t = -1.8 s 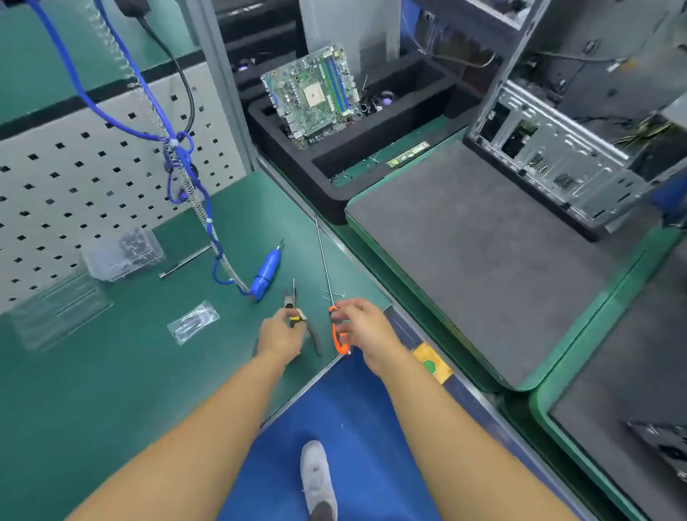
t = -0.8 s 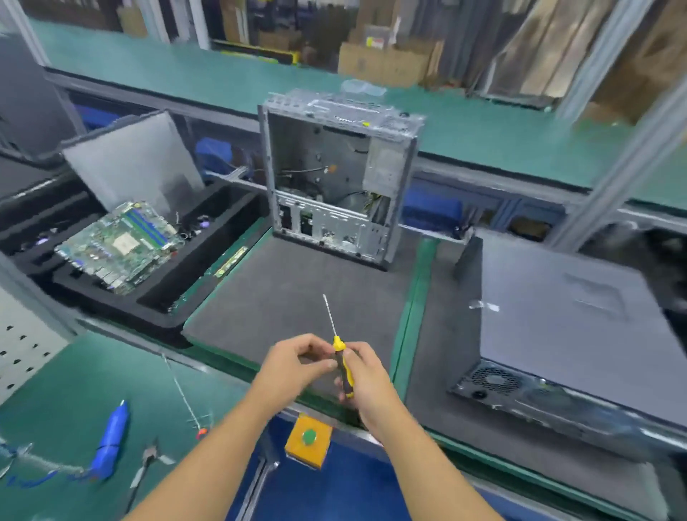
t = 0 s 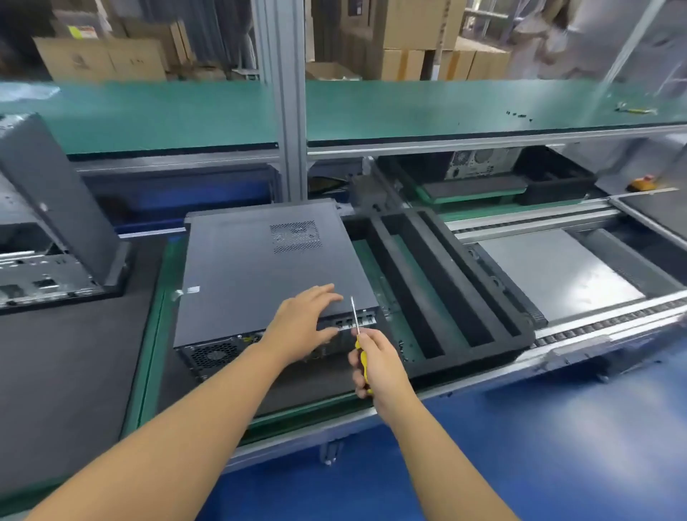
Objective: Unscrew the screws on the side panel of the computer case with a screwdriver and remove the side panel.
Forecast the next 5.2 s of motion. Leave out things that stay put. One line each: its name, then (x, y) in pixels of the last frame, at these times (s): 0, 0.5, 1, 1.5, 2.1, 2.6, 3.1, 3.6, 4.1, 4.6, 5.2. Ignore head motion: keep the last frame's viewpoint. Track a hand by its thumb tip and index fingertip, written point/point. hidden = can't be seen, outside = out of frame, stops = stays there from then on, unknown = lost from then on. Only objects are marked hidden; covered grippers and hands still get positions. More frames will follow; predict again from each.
yellow and black screwdriver: (360, 346) (379, 345) (380, 346) (382, 352) stops
left hand: (338, 327)/(341, 295) (364, 321)/(367, 310) (364, 317)/(366, 312) (363, 316)/(365, 309) (365, 312)/(370, 282) (364, 311)/(369, 282) (363, 311)/(367, 284) (364, 314)/(367, 284) (361, 313)/(367, 285) stops
right hand: (360, 336)/(347, 336) (384, 346)/(371, 338) (386, 347)/(372, 338) (384, 345)/(371, 351) (376, 349)/(382, 366) (384, 353)/(381, 369) (388, 365)/(384, 376) (390, 355)/(381, 373) (397, 366)/(383, 376) (393, 354)/(384, 365) (395, 350)/(386, 367)

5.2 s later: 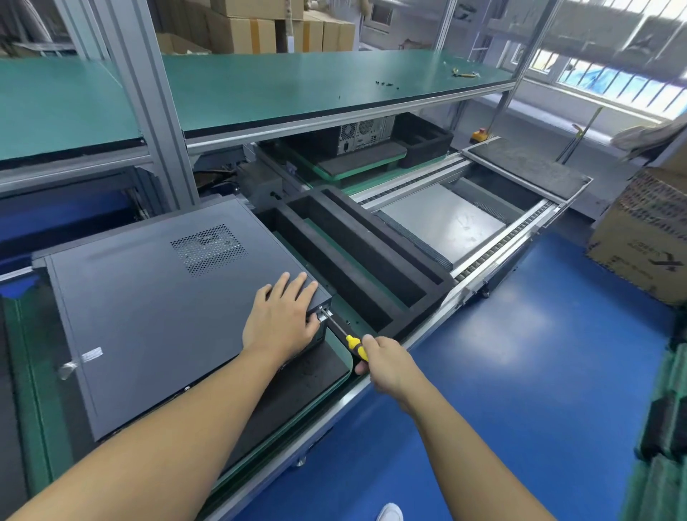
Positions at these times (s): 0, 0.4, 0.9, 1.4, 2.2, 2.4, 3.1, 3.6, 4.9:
yellow and black screwdriver: (353, 343) (352, 341) (354, 340) (355, 338) (355, 341) (356, 337) (362, 348) (307, 362) (216, 442)
left hand: (312, 313)/(308, 283) (313, 313)/(308, 283) (312, 312)/(309, 281) (333, 341)/(315, 354) (343, 323)/(341, 318) (337, 316)/(334, 317) (319, 319)/(330, 313) (282, 350)/(292, 348) (195, 394)/(210, 383)
right hand: (365, 337)/(360, 356) (351, 348)/(361, 344) (354, 347)/(364, 344) (357, 347)/(364, 348) (364, 341)/(358, 353) (358, 343)/(363, 339) (373, 352)/(374, 365) (316, 367)/(310, 380) (222, 437)/(199, 429)

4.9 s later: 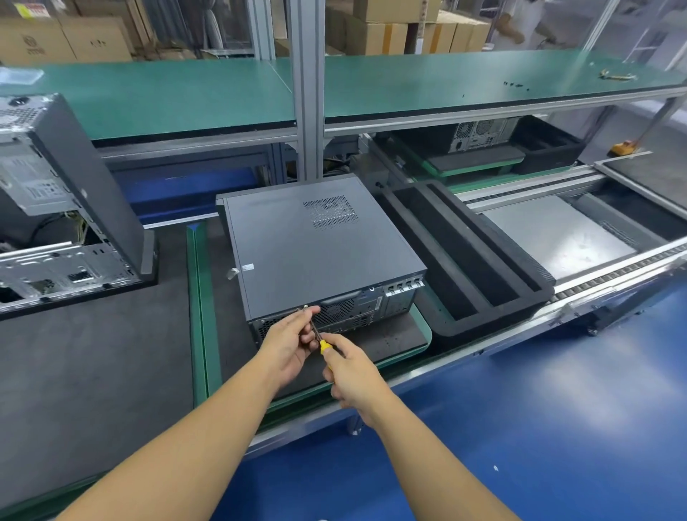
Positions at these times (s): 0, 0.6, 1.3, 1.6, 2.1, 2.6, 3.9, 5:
left hand: (310, 312)/(321, 309) (312, 314)/(322, 308) (312, 311)/(323, 312) (316, 315)/(316, 328) (319, 319)/(317, 323) (316, 318)/(325, 324) (321, 318)/(319, 326) (318, 322)/(323, 322)
right hand: (329, 344)/(314, 333) (332, 344)/(318, 333) (325, 347)/(315, 354) (318, 348)/(308, 363) (318, 343)/(313, 363) (324, 362)/(337, 359) (324, 355)/(330, 363) (342, 359)/(325, 369)

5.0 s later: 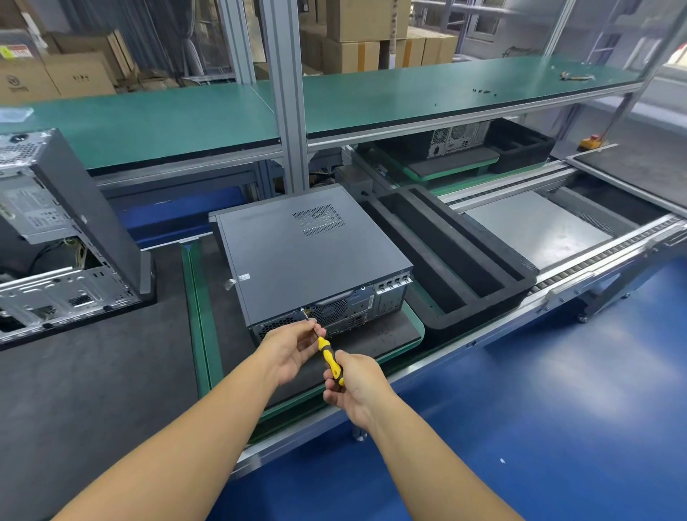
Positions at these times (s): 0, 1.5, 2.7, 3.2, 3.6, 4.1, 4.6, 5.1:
left hand: (314, 322)/(319, 322) (319, 321)/(319, 324) (317, 319)/(314, 320) (312, 320)/(316, 319) (311, 323)/(316, 320) (307, 307)/(313, 313) stops
right hand: (339, 354)/(324, 364) (326, 356)/(328, 356) (325, 358)/(327, 356) (331, 356)/(323, 363) (335, 353)/(322, 362) (330, 353)/(327, 353) (327, 351)/(318, 358) (331, 356)/(316, 361)

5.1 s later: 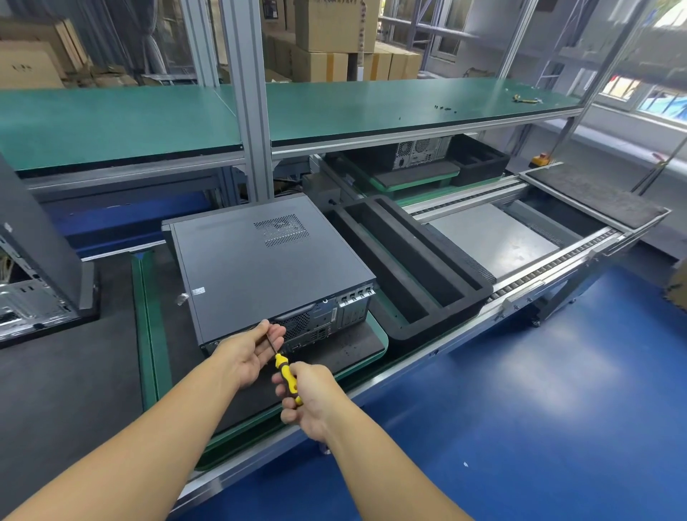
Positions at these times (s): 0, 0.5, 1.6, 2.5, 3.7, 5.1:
yellow and black screwdriver: (281, 361) (279, 362) (317, 362) (366, 269) (420, 253) (208, 298)
left hand: (270, 324)/(275, 328) (265, 324)/(271, 329) (252, 339)/(254, 341) (353, 277)/(366, 264) (394, 287)/(402, 289) (203, 298)/(222, 293)
right hand: (289, 374)/(274, 381) (288, 364)/(272, 380) (323, 371)/(318, 373) (364, 285)/(361, 282) (425, 258)/(423, 260) (210, 311)/(210, 312)

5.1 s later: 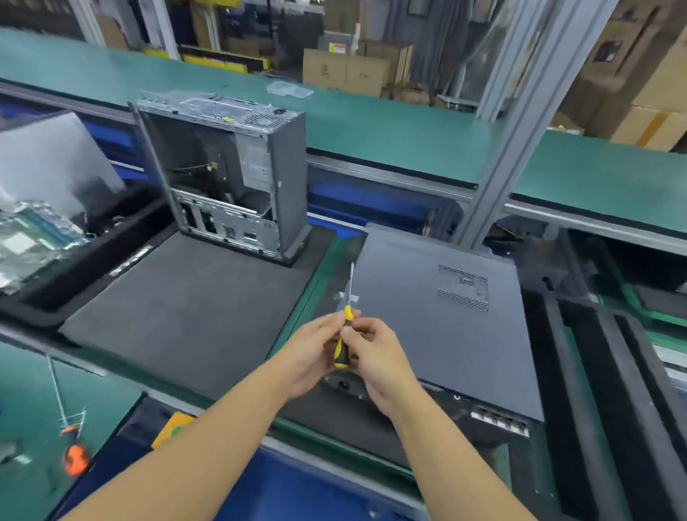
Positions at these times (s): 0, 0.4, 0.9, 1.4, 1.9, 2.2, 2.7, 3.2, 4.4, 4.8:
yellow and black screwdriver: (348, 317) (287, 341) (318, 343) (308, 339) (308, 339) (308, 339) (308, 339) (308, 339) (308, 339) hidden
dark gray vented side panel: (445, 317) (445, 317) (445, 317) (445, 317) (445, 317) (445, 317) (432, 310) (432, 314) (469, 270) (561, 219)
left hand: (345, 314)/(363, 319) (293, 343)/(292, 347) (320, 341)/(314, 338) (380, 307)/(385, 280) (382, 382)/(401, 315) (384, 381)/(402, 315) (374, 371)/(397, 322) (355, 357)/(396, 325) (404, 244)/(423, 250) (568, 133)/(582, 74)
right hand: (342, 329)/(343, 329) (318, 346)/(313, 340) (350, 311)/(341, 306) (399, 315)/(399, 311) (432, 390)/(453, 363) (420, 363)/(414, 373) (415, 368)/(411, 377) (414, 376)/(415, 381) (497, 284)/(478, 264) (646, 199)/(646, 190)

